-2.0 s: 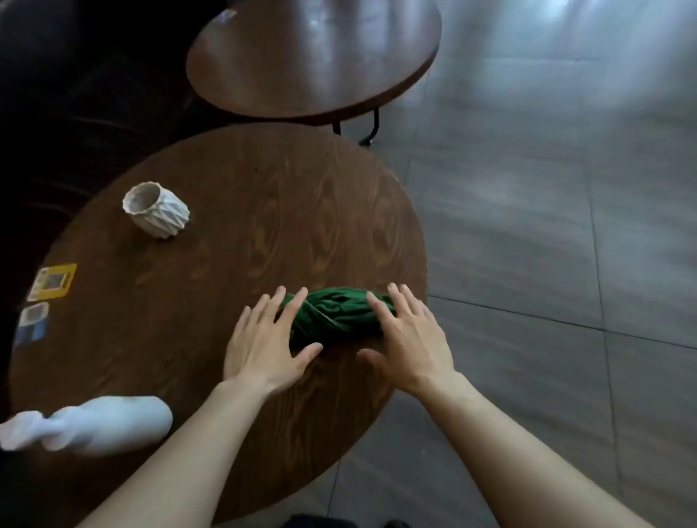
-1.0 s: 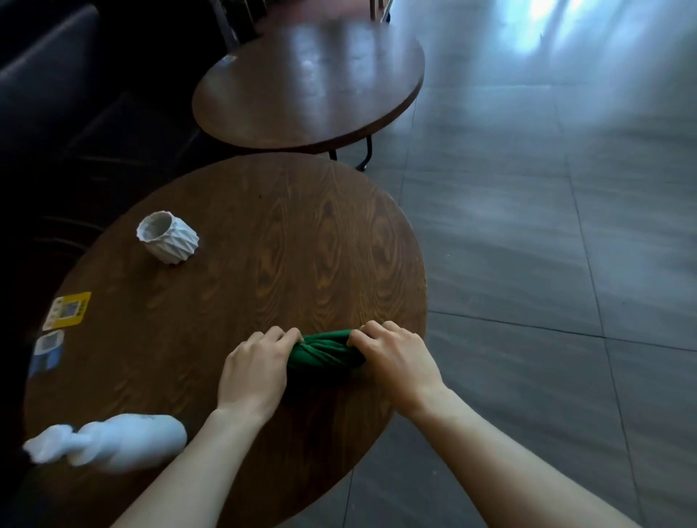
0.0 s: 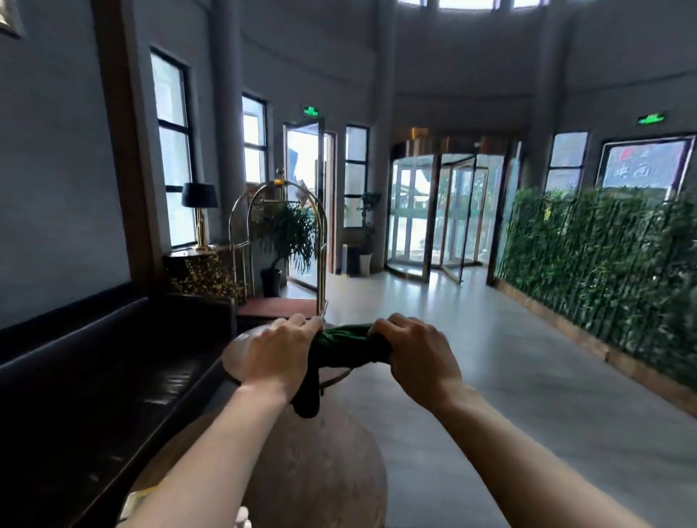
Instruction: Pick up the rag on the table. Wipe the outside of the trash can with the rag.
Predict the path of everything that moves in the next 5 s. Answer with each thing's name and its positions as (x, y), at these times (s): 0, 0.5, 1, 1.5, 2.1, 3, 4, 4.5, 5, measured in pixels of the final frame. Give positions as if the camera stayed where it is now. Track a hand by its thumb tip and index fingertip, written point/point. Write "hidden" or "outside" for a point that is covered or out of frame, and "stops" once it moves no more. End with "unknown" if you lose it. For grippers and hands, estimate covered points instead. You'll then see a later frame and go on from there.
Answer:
green rag: (343, 346) (375, 301) (422, 405) outside outside outside outside outside outside
left hand: (304, 334)/(323, 324) (318, 286)/(343, 275) (369, 391)/(389, 373) outside/(373, 510) outside outside outside outside outside
right hand: (385, 344)/(370, 330) (432, 296)/(407, 279) (475, 395)/(453, 378) outside/(440, 508) outside outside outside outside outside

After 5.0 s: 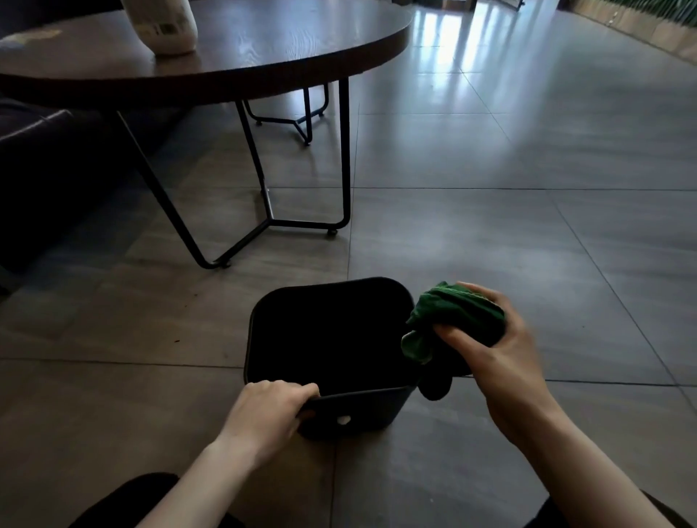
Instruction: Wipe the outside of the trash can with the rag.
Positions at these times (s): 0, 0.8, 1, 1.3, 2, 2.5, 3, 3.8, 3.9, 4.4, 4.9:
green rag: (452, 321) (414, 338) (386, 351) (351, 375) (378, 346) (378, 338) (377, 351) (387, 423) (391, 441) (387, 444) (389, 437)
black trash can: (332, 357) (281, 394) (282, 391) (289, 387) (288, 389) (294, 391) (290, 395) (281, 393) (280, 395) (277, 395) (282, 392)
left hand: (309, 405)/(320, 388) (311, 403)/(318, 306) (301, 406)/(318, 303) (299, 361)/(327, 297) (304, 383)/(324, 295) (311, 380)/(331, 296) (310, 377)/(334, 299) (311, 370)/(342, 302) stops
right hand: (437, 326)/(457, 289) (398, 356)/(415, 311) (379, 364)/(390, 323) (316, 417)/(309, 370) (352, 373)/(338, 350) (365, 363)/(354, 339) (366, 381)/(352, 366) (352, 464)/(339, 461) (367, 479)/(354, 478) (361, 488)/(338, 474) (360, 468)/(348, 474)

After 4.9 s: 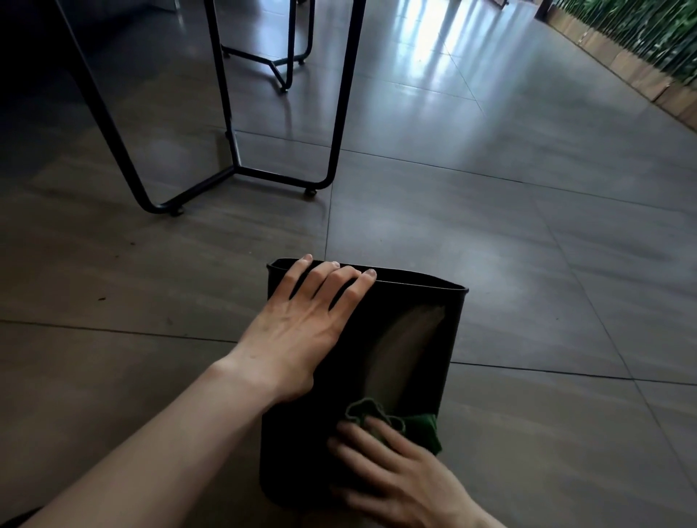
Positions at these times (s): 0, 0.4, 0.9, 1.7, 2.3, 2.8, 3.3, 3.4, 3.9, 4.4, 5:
green rag: (392, 430) (393, 370) (407, 353) (394, 365) (408, 382) (407, 352) (427, 294) (419, 352) (413, 327) (420, 304) (422, 329)
left hand: (309, 348)/(371, 262) (307, 349)/(364, 258) (312, 349)/(370, 261) (318, 356)/(372, 262) (336, 349)/(387, 265) (326, 347)/(386, 268) (330, 349)/(382, 265) (321, 349)/(380, 262) (319, 347)/(367, 252) (324, 353)/(365, 254) (321, 357)/(362, 257)
right hand: (357, 468)/(339, 474) (353, 404)/(338, 396) (369, 383)/(352, 369) (391, 406)/(367, 390) (429, 407)/(393, 347) (335, 407)/(352, 345) (429, 319)/(408, 290) (385, 389)/(358, 368) (404, 353)/(384, 331) (433, 340)/(417, 293) (426, 372)/(414, 328)

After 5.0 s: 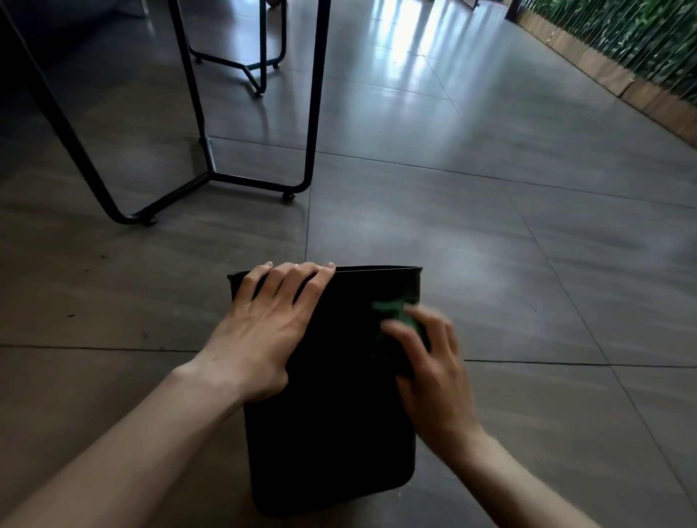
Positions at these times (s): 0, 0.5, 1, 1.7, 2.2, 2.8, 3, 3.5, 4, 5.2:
green rag: (397, 329) (392, 285) (368, 302) (380, 320) (470, 365) (463, 318) (447, 329) (404, 286) (397, 214) (350, 392)
black trash can: (329, 388) (333, 388) (335, 389) (327, 384) (331, 392) (308, 410) (301, 411) (337, 385) (322, 371) (329, 361)
left hand: (294, 363)/(331, 259) (296, 365)/(338, 263) (294, 356)/(343, 261) (291, 360)/(331, 260) (297, 361)/(338, 264) (248, 355)/(277, 296) (237, 356)/(256, 299) (307, 313)/(315, 235) (303, 316)/(310, 231) (302, 305)/(311, 225)
right hand: (404, 372)/(388, 329) (397, 326)/(384, 282) (367, 328)/(352, 302) (389, 348)/(372, 321) (472, 365)/(471, 333) (442, 320)/(409, 279) (417, 321)/(401, 304) (344, 261)/(357, 252) (377, 191)/(430, 163) (339, 435)/(298, 422)

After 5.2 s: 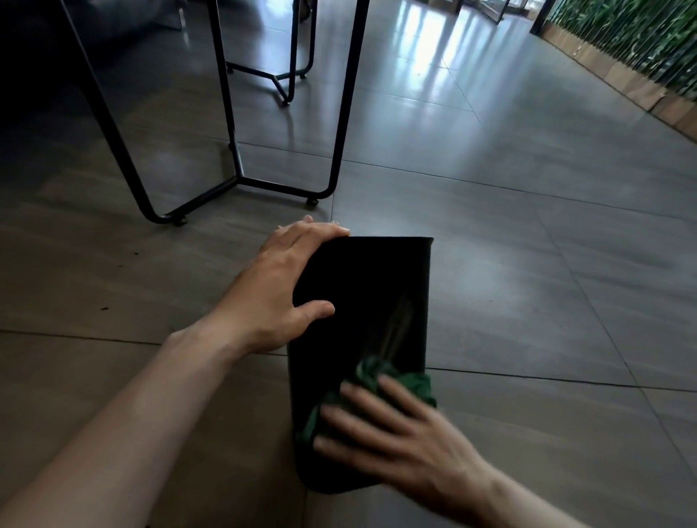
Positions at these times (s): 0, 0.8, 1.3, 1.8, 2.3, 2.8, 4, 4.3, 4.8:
green rag: (376, 394) (399, 265) (399, 264) (407, 261) (410, 280) (419, 288) (382, 267) (371, 367) (389, 340)
black trash can: (359, 361) (357, 362) (358, 362) (360, 360) (361, 365) (364, 363) (362, 358) (362, 355) (352, 348)
right hand: (363, 436)/(324, 421) (393, 304)/(387, 256) (394, 304)/(384, 260) (400, 303)/(395, 257) (401, 327)/(396, 279) (413, 331)/(405, 287) (372, 298)/(381, 250) (362, 403)/(341, 375) (367, 387)/(370, 345)

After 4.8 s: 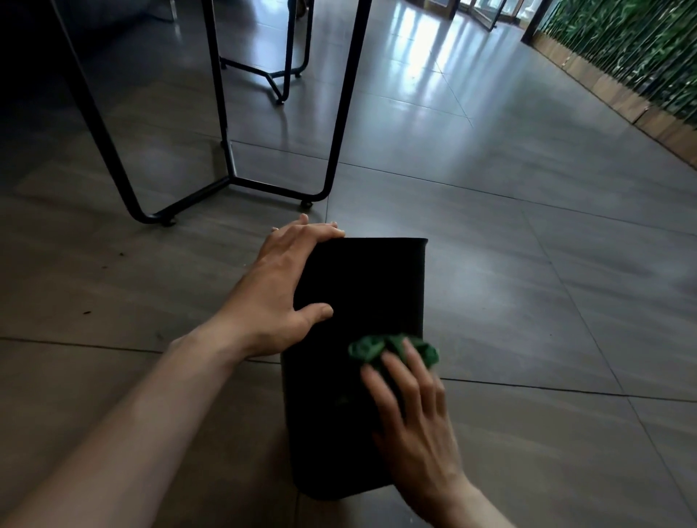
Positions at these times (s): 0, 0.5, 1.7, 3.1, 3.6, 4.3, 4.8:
green rag: (390, 355) (375, 320) (432, 340) (394, 251) (370, 357) (369, 311) (393, 277)
black trash can: (354, 366) (356, 373) (303, 388) (333, 357) (341, 355) (342, 360) (341, 361)
left hand: (333, 307)/(344, 233) (327, 309)/(347, 238) (252, 313)/(279, 240) (309, 298)/(335, 247) (309, 295)/(331, 242) (311, 299)/(337, 249) (309, 300)/(336, 250)
right hand: (366, 403)/(371, 360) (348, 367)/(349, 326) (418, 300)/(407, 288) (379, 266)/(397, 251) (379, 398)/(338, 381) (351, 376)/(344, 334) (389, 320)/(371, 286)

